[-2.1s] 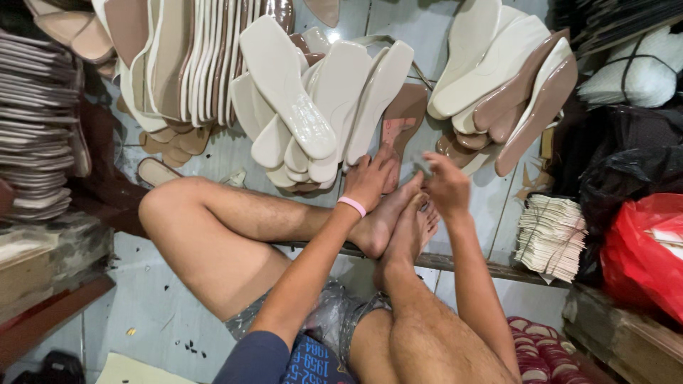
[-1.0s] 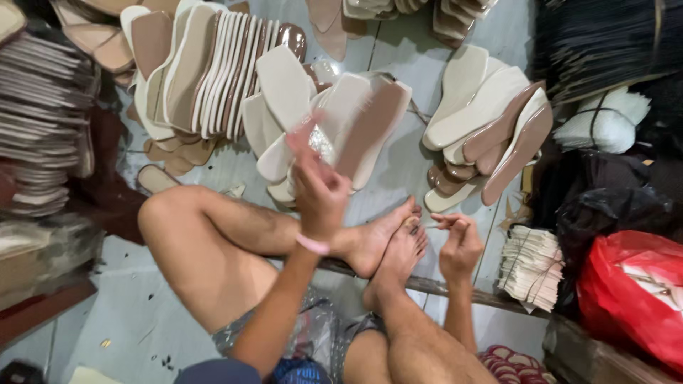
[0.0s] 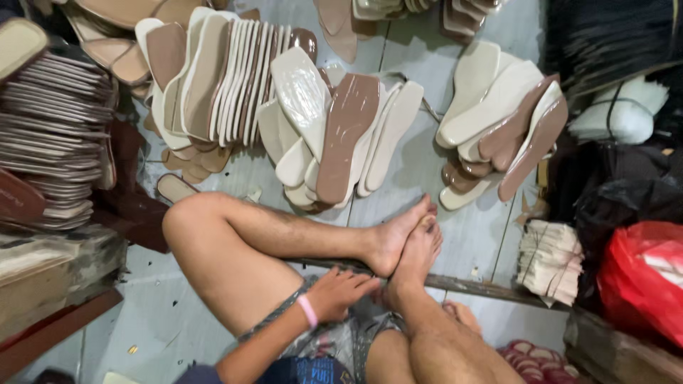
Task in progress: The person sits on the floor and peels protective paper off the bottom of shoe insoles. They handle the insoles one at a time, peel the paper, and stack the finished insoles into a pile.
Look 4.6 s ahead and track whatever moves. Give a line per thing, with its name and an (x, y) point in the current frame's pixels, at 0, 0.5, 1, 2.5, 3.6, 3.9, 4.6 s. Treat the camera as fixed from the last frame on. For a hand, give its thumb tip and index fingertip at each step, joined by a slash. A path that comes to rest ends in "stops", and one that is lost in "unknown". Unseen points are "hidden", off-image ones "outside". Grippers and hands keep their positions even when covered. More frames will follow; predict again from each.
flat reddish scraper: (344, 265) (324, 275) (326, 289) stops
loose bunch of cream and brown insoles: (334, 133) (334, 133) (324, 129) (416, 171) (383, 152) (444, 160) (478, 189)
left hand: (347, 301)/(378, 275) (358, 299)/(380, 293) (269, 139)/(265, 137) (384, 184)/(390, 170) (366, 163)/(351, 146) (443, 203)/(396, 159) (433, 232)/(414, 185)
right hand: (434, 233)/(434, 226) (416, 227)/(424, 218) (393, 137)/(394, 127) (445, 189)/(418, 176) (411, 164)/(414, 134) (451, 183)/(436, 151) (483, 213)/(458, 175)

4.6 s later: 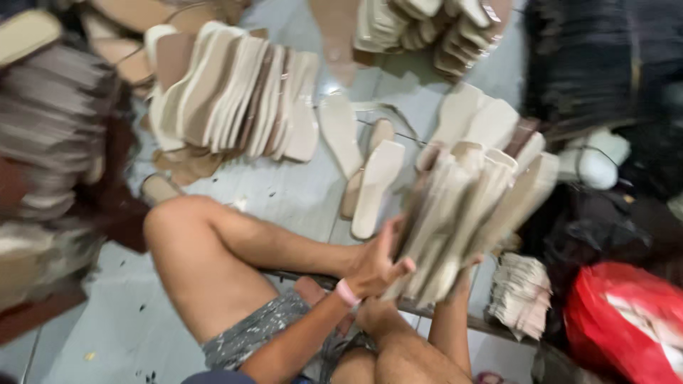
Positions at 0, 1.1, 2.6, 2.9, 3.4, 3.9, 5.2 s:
loose bunch of cream and brown insoles: (464, 222) (508, 221) (512, 231) stops
brown insole with tan underside: (366, 165) (371, 165) (394, 231) (398, 222) (419, 199) (461, 212) (419, 180)
left hand: (421, 261)/(404, 213) (353, 196)/(349, 183) (382, 227)/(387, 209) (354, 214)/(358, 204) (377, 250)/(380, 230) (399, 266)/(404, 251) (401, 243)/(375, 206)
right hand: (468, 245)/(446, 207) (494, 234)/(518, 228) (404, 226)/(399, 210) (392, 237)/(401, 228) (408, 232)/(407, 234) (435, 219)/(428, 209) (409, 235)/(400, 216)

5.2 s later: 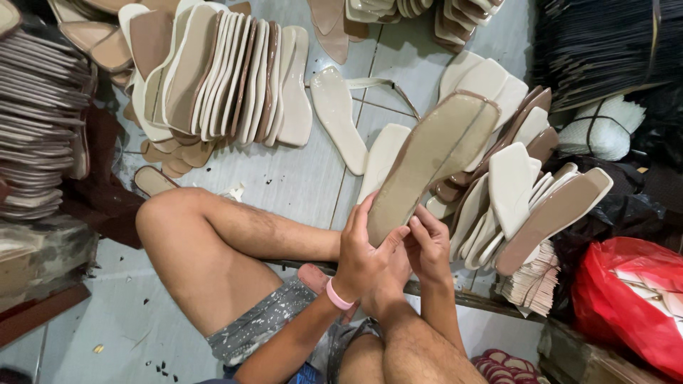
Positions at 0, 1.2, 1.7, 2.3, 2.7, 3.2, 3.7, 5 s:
brown insole with tan underside: (427, 162) (421, 164) (418, 168) (415, 175) (400, 180) (383, 206) (397, 173) (543, 207)
cream insole: (338, 118) (338, 118) (338, 118) (338, 118) (338, 118) (338, 118) (338, 118) (419, 186)
left hand: (406, 229)/(379, 189) (397, 232)/(373, 192) (386, 230)/(398, 206) (382, 219)/(380, 212) (373, 215)/(367, 201) (372, 187)/(352, 164) (375, 192)/(377, 185) (396, 247)/(396, 237)
right hand: (414, 219)/(404, 198) (404, 219)/(403, 208) (413, 213)/(421, 196) (403, 222)/(408, 207) (410, 224)/(418, 212) (417, 229)/(421, 222) (404, 201)/(402, 190) (410, 342)/(417, 336)

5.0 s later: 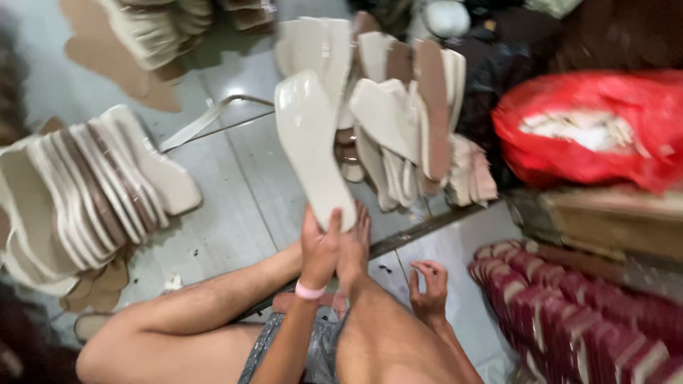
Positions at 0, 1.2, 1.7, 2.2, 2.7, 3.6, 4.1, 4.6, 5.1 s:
cream insole: (314, 149) (452, 101) stops
packed stack of cream and brown insoles: (91, 197) (91, 197) (91, 197) (102, 164) (96, 161) (197, 192) (196, 189) (209, 203) (219, 193)
left hand: (337, 211)/(335, 202) (338, 183)/(366, 196) (267, 287)/(253, 249) (50, 209)/(2, 238) (62, 187)/(44, 203) (211, 181)/(169, 154) (244, 208)/(189, 141) (245, 223)/(224, 154) (241, 209)/(247, 195)
right hand: (415, 272)/(416, 264) (404, 267)/(407, 256) (338, 177)/(344, 160) (193, 163)/(202, 126) (130, 165)/(149, 140) (230, 213)/(227, 217) (256, 222)/(248, 211) (296, 195)/(289, 203) (269, 166)/(262, 170)

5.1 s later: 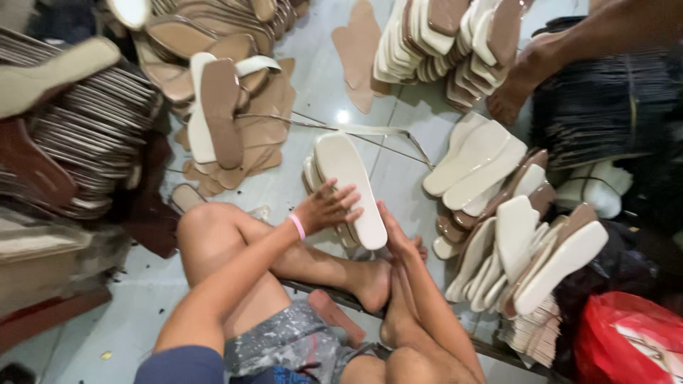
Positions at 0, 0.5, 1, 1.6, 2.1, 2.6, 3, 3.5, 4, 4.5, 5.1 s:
packed stack of cream and brown insoles: (344, 192) (324, 196) (317, 194) (304, 184) (304, 184) (303, 190) (306, 186) (302, 194) (298, 188) stops
cream insole: (352, 190) (314, 200) (290, 201) (257, 199) (236, 176) (207, 185) stops
cream insole: hidden hidden hidden (332, 187) (361, 175) (346, 167) (346, 167) hidden hidden hidden hidden
glossy brown insole: hidden hidden hidden (267, 178) (267, 178) (342, 186) (364, 189) stops
cream insole: hidden hidden hidden hidden hidden (316, 186) (320, 183) (365, 193) (374, 179) stops
cream insole: hidden hidden hidden hidden hidden hidden hidden (315, 187) (255, 184) stops
small bunch of insoles: hidden hidden hidden hidden hidden hidden hidden hidden (316, 179) (335, 190) (347, 196)
left hand: (345, 214)/(364, 208) (331, 216)/(311, 195) (334, 226)/(318, 199) (328, 212)/(309, 204) (286, 194)/(263, 181) (326, 218)/(304, 197) (331, 222)/(308, 196) (328, 215)/(298, 192) (326, 217)/(308, 200) (333, 215)/(310, 197) (321, 220)/(308, 202)
right hand: (378, 203)/(365, 202) (332, 221)/(334, 204) (326, 219)/(345, 193) (357, 208)/(350, 211) (358, 204)/(385, 186) (343, 209)/(360, 197) (341, 220)/(351, 201) (371, 211)/(384, 197) (329, 211)/(339, 197) (349, 209)/(356, 210) (344, 219)/(342, 208)

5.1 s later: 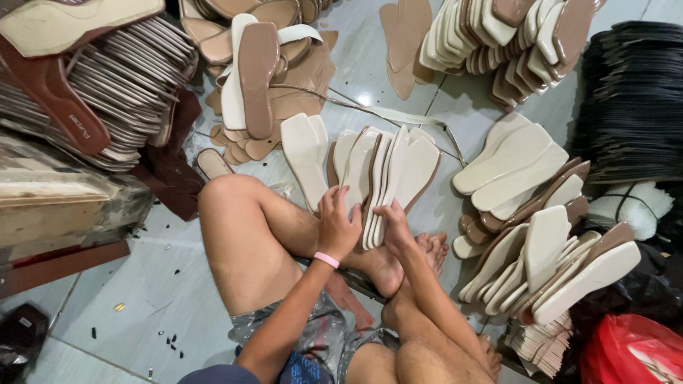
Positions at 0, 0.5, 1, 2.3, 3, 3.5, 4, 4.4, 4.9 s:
small bunch of insoles: (387, 187) (427, 180) (407, 185) (414, 181) (414, 181) (414, 181) (414, 181) hidden hidden
cream insole: hidden (367, 169) (362, 166) (333, 163) (312, 143) (312, 143) (312, 143) (312, 143) hidden
glossy brown insole: hidden hidden hidden (361, 172) (347, 168) (296, 148) (339, 153) (418, 189) (416, 185)
cream insole: hidden hidden hidden hidden (373, 173) (361, 173) (384, 176) (466, 174) (305, 159)
left hand: (358, 207)/(347, 187) (371, 209)/(343, 177) (371, 204)/(348, 176) (348, 198)/(318, 177) (357, 201)/(331, 173) (330, 182)/(298, 157) (366, 199)/(332, 163) (422, 215)/(403, 180) (317, 188)/(284, 166)
right hand: (378, 209)/(377, 197) (402, 202)/(434, 193) (404, 200)/(428, 186) (409, 198)/(426, 182) (395, 204)/(400, 191) (344, 224)/(365, 187) (401, 210)/(411, 193) (458, 219)/(465, 206) (367, 207)/(383, 185)

